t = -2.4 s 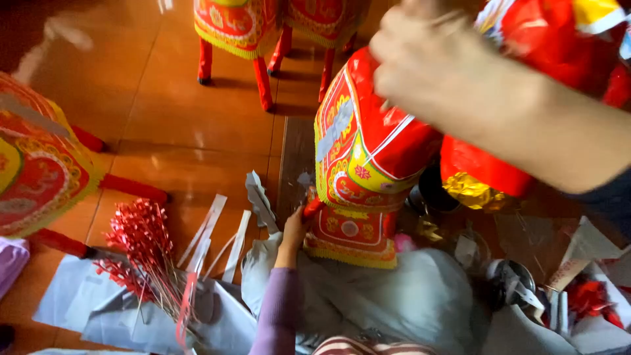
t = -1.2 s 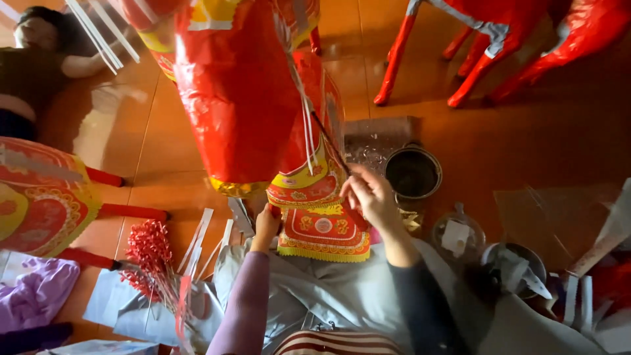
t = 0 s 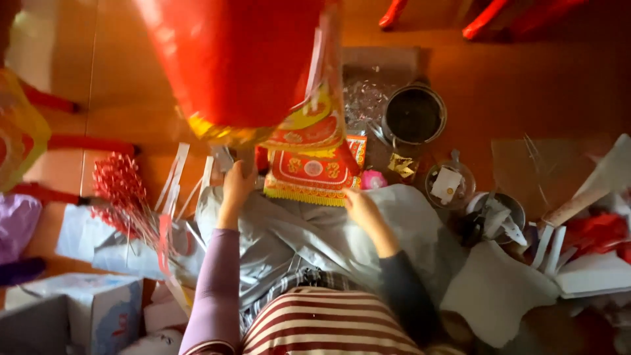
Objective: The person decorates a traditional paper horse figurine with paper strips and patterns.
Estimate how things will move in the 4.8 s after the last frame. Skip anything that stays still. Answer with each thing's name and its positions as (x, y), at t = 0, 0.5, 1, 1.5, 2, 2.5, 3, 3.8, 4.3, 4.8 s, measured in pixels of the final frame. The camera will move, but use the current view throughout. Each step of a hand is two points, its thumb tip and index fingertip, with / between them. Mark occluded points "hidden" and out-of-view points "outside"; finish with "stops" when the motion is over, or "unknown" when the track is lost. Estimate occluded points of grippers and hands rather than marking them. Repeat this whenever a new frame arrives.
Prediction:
red paper horse with yellow patterned saddle and gold muzzle: (291, 89) (297, 95) (281, 97) (279, 96) (282, 96) (290, 96) (265, 84) (267, 72) (266, 67) (228, 96)
left hand: (255, 171)/(243, 160) (205, 192)/(204, 187) (248, 144)/(237, 128) (251, 140)/(246, 128) (253, 135)/(243, 129) (252, 141)/(252, 134) (254, 142)/(252, 134) (260, 141)/(255, 131) (258, 154)/(251, 143) (225, 184)/(223, 185)
right hand: (344, 197)/(342, 186) (295, 219)/(291, 212) (320, 153)/(338, 134) (306, 147)/(316, 138) (306, 145)/(316, 134) (308, 148)/(319, 140) (307, 147)/(312, 139) (315, 148)/(322, 135) (323, 152)/(321, 137) (328, 97)/(327, 95)

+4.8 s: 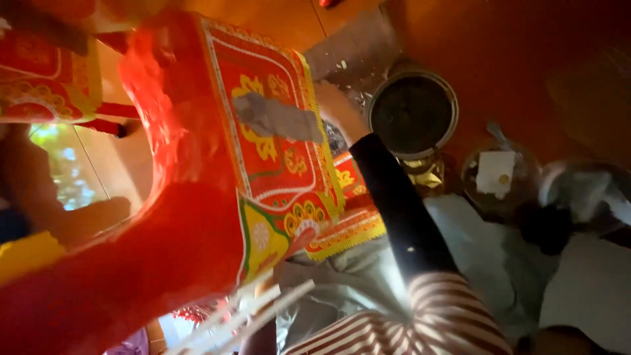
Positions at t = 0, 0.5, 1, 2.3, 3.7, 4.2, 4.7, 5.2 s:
red paper horse with yellow patterned saddle and gold muzzle: (222, 163) (233, 182) (227, 167) (228, 137) (244, 130) stops
left hand: (268, 235)/(267, 236) (273, 230)/(275, 226) (277, 243)/(281, 234) (273, 225)/(250, 211) outside outside outside (236, 331)/(249, 332)
right hand: (319, 104)/(318, 101) (293, 119)/(288, 104) (306, 108)/(300, 96) (319, 203)/(319, 177) (353, 226)/(354, 229) (354, 226)/(355, 228) (347, 228)/(347, 228) (341, 235)/(341, 235)

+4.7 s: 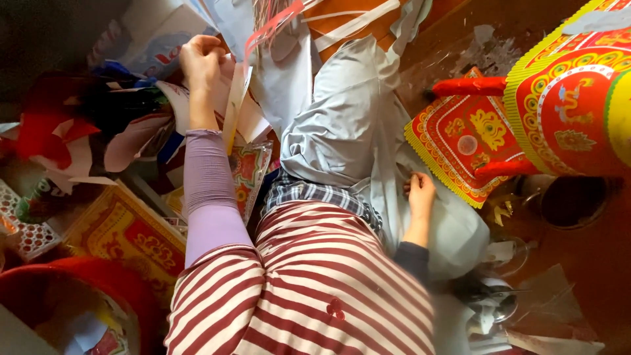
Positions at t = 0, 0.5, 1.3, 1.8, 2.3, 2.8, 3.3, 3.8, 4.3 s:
blue scalloped paper strip with white back: hidden hidden hidden hidden (484, 351) outside outside (553, 223) (513, 222)
second blue scalloped paper strip with white back: hidden hidden hidden hidden hidden outside outside (577, 239) (519, 226)
left hand: (220, 47)/(219, 40) (292, 84)/(291, 98) (400, 94)/(394, 89) (377, 171)/(373, 174) (392, 133)/(395, 132) (390, 125)/(393, 125) (437, 174)/(445, 171) (514, 246)/(524, 230) (498, 221)/(495, 219)
right hand: (413, 174)/(409, 172) (409, 173)/(406, 170) (446, 239)/(451, 226) (475, 341)/(476, 343) outside outside outside (521, 239)/(522, 240) (518, 232)/(525, 214)

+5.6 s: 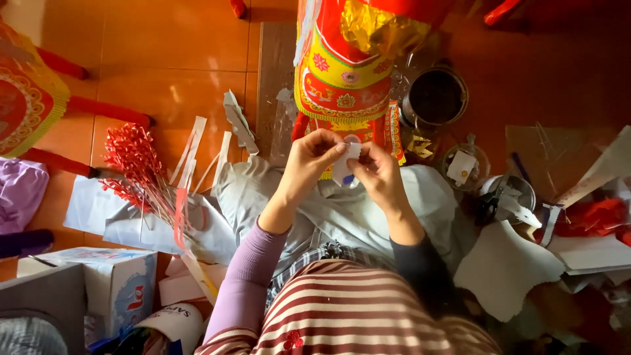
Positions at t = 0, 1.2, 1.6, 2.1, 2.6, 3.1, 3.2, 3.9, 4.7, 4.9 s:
blue scalloped paper strip with white back: (344, 160) (337, 155) (341, 154) (331, 152) (333, 148) (320, 140) (309, 143) (288, 134) (337, 173) (359, 146)
second blue scalloped paper strip with white back: (349, 160) (351, 148) (352, 149) (361, 154) (358, 148) (382, 141) (437, 137) (589, 252) hidden hidden
left hand: (341, 148)/(342, 141) (340, 149)/(325, 121) (343, 156)/(321, 118) (335, 146)/(316, 119) (331, 149)/(317, 119) (323, 150)/(310, 124) (311, 146)/(302, 125) (286, 131)/(292, 137) (338, 191)/(345, 169) (304, 170)/(316, 159)
right hand: (349, 161)/(348, 151) (349, 149)/(348, 147) (349, 148)/(351, 146) (353, 152)/(352, 143) (339, 162)/(339, 154) (368, 147)/(366, 144) (421, 137)/(419, 138) (562, 254)/(568, 256) (370, 175)/(363, 168) (454, 130)/(457, 127)

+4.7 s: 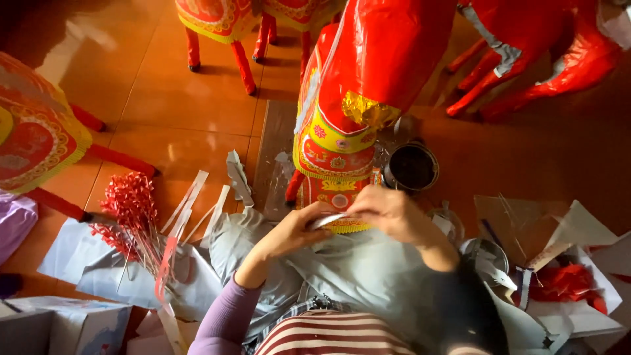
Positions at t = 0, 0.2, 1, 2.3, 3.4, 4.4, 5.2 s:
blue scalloped paper strip with white back: (330, 219) (349, 196) (382, 99) (336, 92) (373, 84) (366, 74) (331, 76)
left hand: (331, 235)/(337, 217) (301, 218)/(312, 209) (179, 59)/(190, 65) (298, 58)/(302, 60) (314, 37)/(319, 42) (301, 49)/(312, 42) (306, 60)/(315, 42)
right hand: (359, 219)/(353, 212) (424, 181)/(426, 179) (608, 145)/(604, 153) (393, 80)/(393, 72) (379, 81)/(393, 53) (409, 68)/(398, 52) (384, 74)/(376, 55)

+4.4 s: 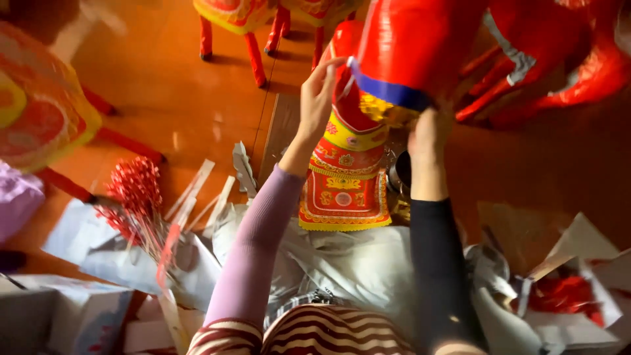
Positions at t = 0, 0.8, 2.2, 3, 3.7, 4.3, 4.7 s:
blue scalloped paper strip with white back: (389, 93) (355, 92) (409, 83) (432, 83) hidden hidden hidden
thin curved white paper strip: (204, 216) (204, 216) (204, 216) (204, 216) (204, 216) (198, 224) (191, 222)
left hand: (333, 67)/(344, 60) (338, 79)/(347, 61) (352, 76)/(359, 59) (228, 171)/(225, 165) (245, 203)/(240, 199) (243, 192)/(240, 193) (219, 211)/(208, 211)
right hand: (438, 94)/(427, 76) (414, 98)/(406, 78) (429, 96)/(415, 92) (416, 202)/(418, 196) (443, 248)/(435, 249) stops

